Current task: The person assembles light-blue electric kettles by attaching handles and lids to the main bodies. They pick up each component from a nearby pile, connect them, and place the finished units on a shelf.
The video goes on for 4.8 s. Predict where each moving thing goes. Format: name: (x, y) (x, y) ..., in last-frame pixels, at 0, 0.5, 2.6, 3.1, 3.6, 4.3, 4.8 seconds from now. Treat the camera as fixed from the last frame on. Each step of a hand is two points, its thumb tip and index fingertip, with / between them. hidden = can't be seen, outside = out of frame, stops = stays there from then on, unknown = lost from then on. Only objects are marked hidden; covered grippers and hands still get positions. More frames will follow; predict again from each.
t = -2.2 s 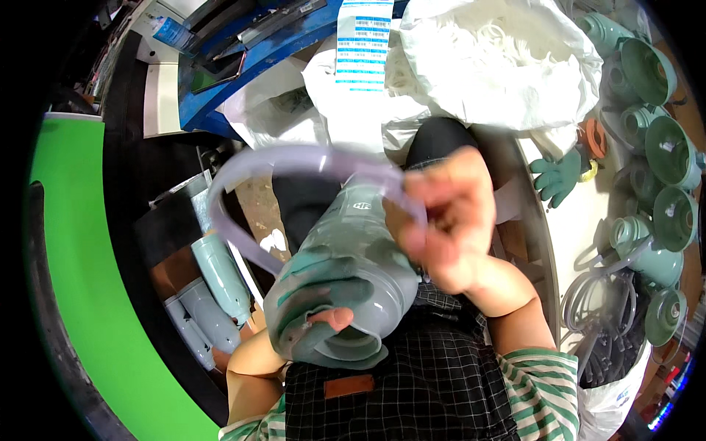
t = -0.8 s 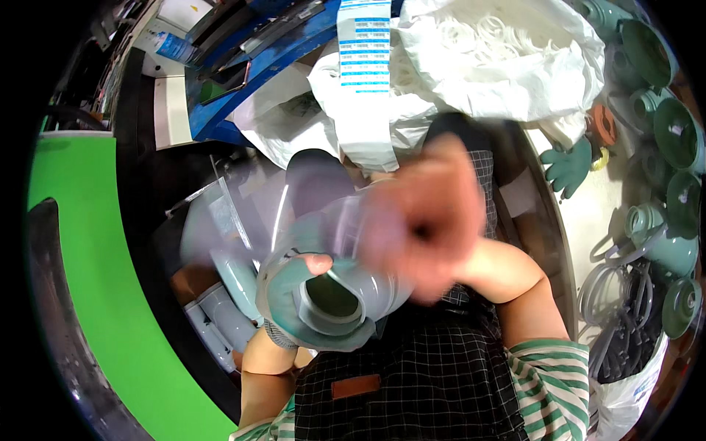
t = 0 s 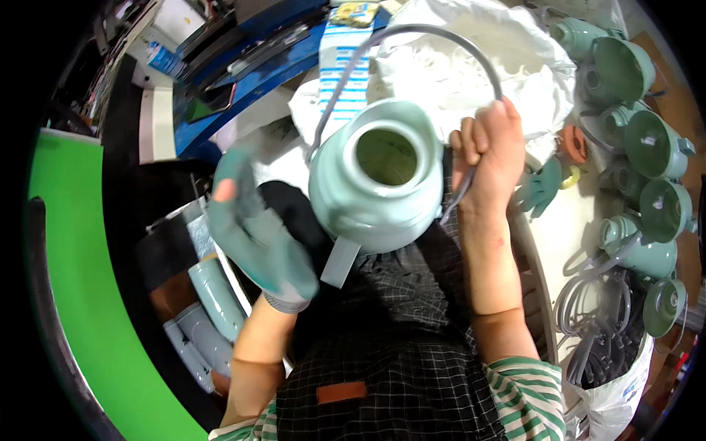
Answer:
light-blue kettle body: (377, 182) (373, 250) hidden hidden hidden (667, 100) (667, 100)
light-blue kettle body: (217, 298) (217, 298) (217, 298) (208, 306) (142, 312) (259, 289) (288, 263)
gray curved handle: (425, 29) (476, 112) hidden hidden hidden hidden hidden
left hand: (299, 223)/(254, 177) (353, 256)/(351, 224) (278, 241)/(278, 229) (222, 264)/(207, 258) (205, 298)/(192, 291) (369, 286)/(339, 245) (354, 308)/(350, 285)
right hand: (493, 105)/(490, 100) (517, 162)/(510, 145) (658, 65)/(653, 60) (458, 153)/(458, 155) (341, 243)/(339, 233) (336, 270)/(337, 230) (338, 285)/(322, 249)

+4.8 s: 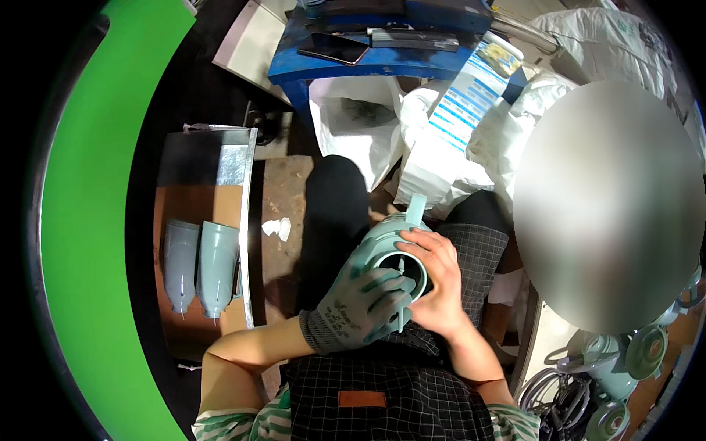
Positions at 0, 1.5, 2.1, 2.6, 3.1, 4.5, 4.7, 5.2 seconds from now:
light-blue kettle body: (397, 251) (447, 248) (425, 230) (428, 223) (432, 228) (418, 247) stops
strip of blue barcode labels: (466, 105) (466, 105) (466, 105) (466, 105) (466, 105) (479, 85) (480, 89) (474, 108)
white label backing paper: (428, 174) (428, 174) (428, 174) (428, 174) (428, 174) (421, 174) (419, 171) (414, 130)
white plastic ring: hidden (567, 167) (425, 216) (425, 224) hidden (428, 247) stops
left hand: (391, 315)/(401, 293) (432, 304)/(449, 239) (410, 272)/(413, 243) (409, 246)/(414, 215) (405, 240)/(409, 230) (415, 138)/(422, 143) (423, 164)/(420, 164) (441, 212)/(444, 205)
right hand: (388, 287)/(398, 248) (556, 160)/(564, 163) (427, 279)/(436, 244) (416, 272)/(429, 263) (415, 277)/(427, 272) (437, 129)/(442, 126) (440, 130)/(442, 126) (429, 216)/(443, 187)

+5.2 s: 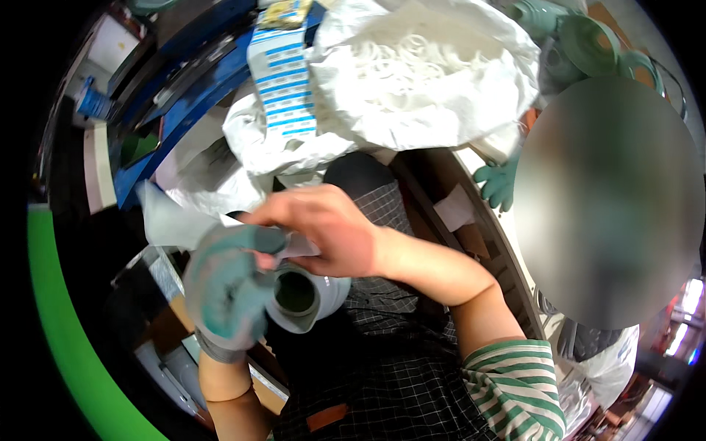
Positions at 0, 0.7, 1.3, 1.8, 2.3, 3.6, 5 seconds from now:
light-blue kettle body: (311, 289) (324, 271) (349, 260) (342, 264) (349, 256) (420, 71) hidden
light-blue kettle body: hidden hidden hidden outside outside outside (327, 307)
strip of blue barcode labels: (284, 86) (284, 86) (284, 86) (293, 82) (266, 83) (282, 80) (282, 80)
white plastic ring: (295, 291) (310, 304) hidden hidden hidden hidden outside
left hand: (264, 269)/(260, 260) (267, 263)/(270, 249) (355, 316)/(351, 295) (271, 93)/(252, 83) (236, 86)/(233, 83) (225, 4)/outside (295, 343)/(271, 346)
right hand: (281, 255)/(262, 228) (475, 223)/(477, 223) (450, 317)/(438, 254) (447, 325)/(437, 247) (450, 328)/(441, 257) (547, 208)/(515, 155) (607, 280)/(618, 282)

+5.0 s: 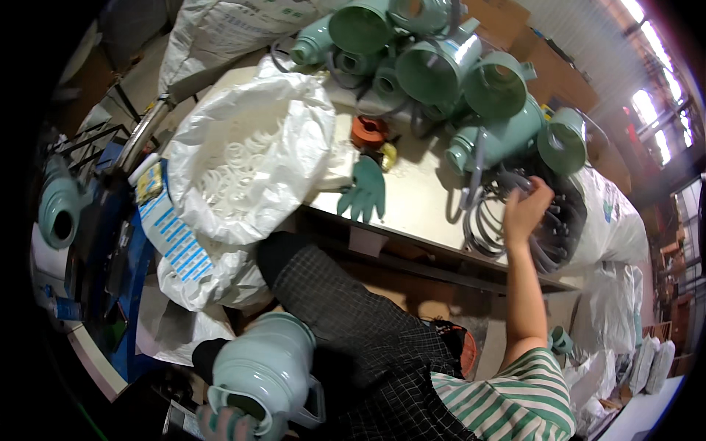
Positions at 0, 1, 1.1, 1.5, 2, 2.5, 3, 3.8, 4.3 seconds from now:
light-blue kettle body: (263, 369) (292, 363) (290, 362) (276, 374) (265, 383) (257, 405) (249, 404) (269, 397) (243, 399)
gray curved handle: (510, 182) (501, 171) (500, 165) (301, 305) (169, 308) (254, 344) (156, 319) (199, 322) (95, 374)
left hand: (269, 407)/(251, 413) (336, 423)/(312, 415) (327, 425)/(299, 412) (248, 351)/(212, 320) (189, 356)/(207, 351) (292, 417)/(262, 384) (182, 409)/(219, 422) (285, 436)/(259, 393) (248, 416)/(172, 376)
right hand: (519, 186)/(530, 178) (495, 176)/(500, 178) (512, 167)/(514, 170) (347, 320)/(347, 296) (326, 398)/(281, 364) (360, 402)/(285, 366) (227, 354)/(193, 266) (227, 321)/(213, 312) (277, 264)/(289, 245)

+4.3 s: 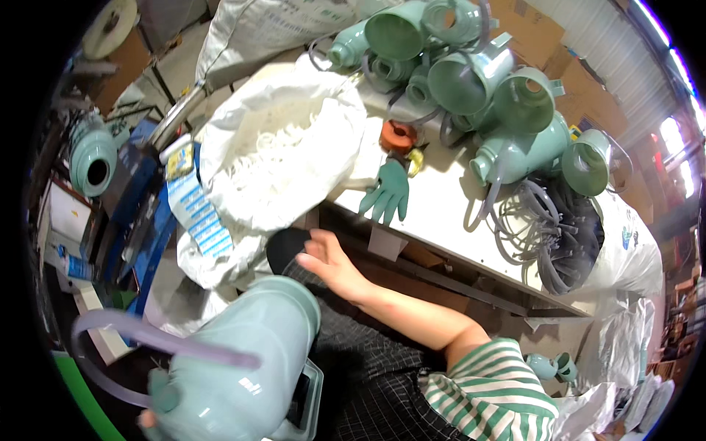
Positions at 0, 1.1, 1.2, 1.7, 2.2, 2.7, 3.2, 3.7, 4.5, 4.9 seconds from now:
light-blue kettle body: outside outside outside outside (256, 357) (251, 356) (192, 355) (218, 352) (239, 339) (228, 336)
left hand: (243, 384)/(177, 335) (237, 406)/(228, 410) (237, 422)/(226, 424) outside/(219, 440) (245, 357)/(201, 351) (300, 368)/(281, 359) (253, 358)/(209, 346) (274, 362)/(220, 341) (270, 353)/(250, 350) (250, 352)/(225, 336)
right hand: (298, 249)/(311, 234) (343, 238)/(338, 236) (301, 289)/(298, 288) (266, 334)/(267, 332) (281, 369)/(261, 307) (273, 369)/(252, 345) (222, 360)/(194, 336) (250, 266)/(226, 238) (276, 358)/(250, 339) (273, 353)/(265, 341)

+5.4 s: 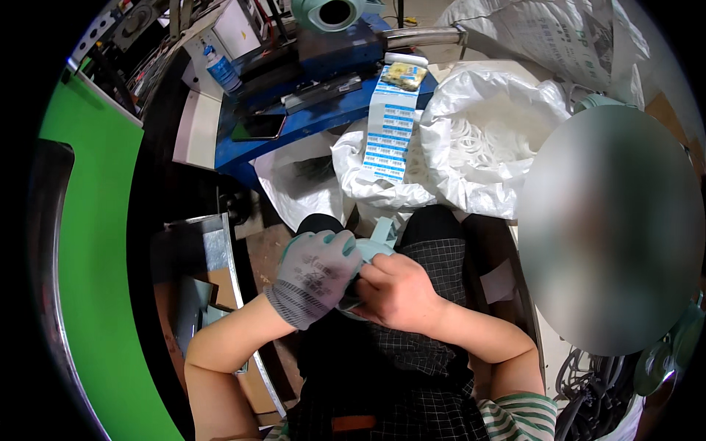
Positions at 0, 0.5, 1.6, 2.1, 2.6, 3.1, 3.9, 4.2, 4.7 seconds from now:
light-blue kettle body: (329, 11) (329, 11) (329, 11) (329, 11) outside (317, 249) (376, 292) (395, 292) (401, 305)
light-blue kettle body: (366, 265) (410, 307) (373, 255) (361, 262) (452, 186) (349, 15) outside stops
gray curved handle: hidden hidden hidden hidden hidden hidden (586, 353) (586, 353) (613, 345)
small blue barcode sticker: hidden hidden (325, 215) (323, 244) hidden hidden hidden hidden hidden
left hand: (346, 270)/(347, 260) (399, 244)/(405, 224) (312, 216)/(310, 211) (308, 249)/(296, 242) (363, 56)/(335, 21) (322, 299)/(295, 291) (345, 319)/(329, 311) (357, 320)/(349, 308) (370, 311)/(374, 293)
right hand: (364, 310)/(372, 294) (495, 331)/(501, 306) (422, 350)/(457, 297) (421, 351)/(450, 305) (523, 301)/(522, 249) (453, 53)/(447, 46) (528, 239)/(551, 232) (580, 339)/(597, 343) (594, 355)/(600, 357)

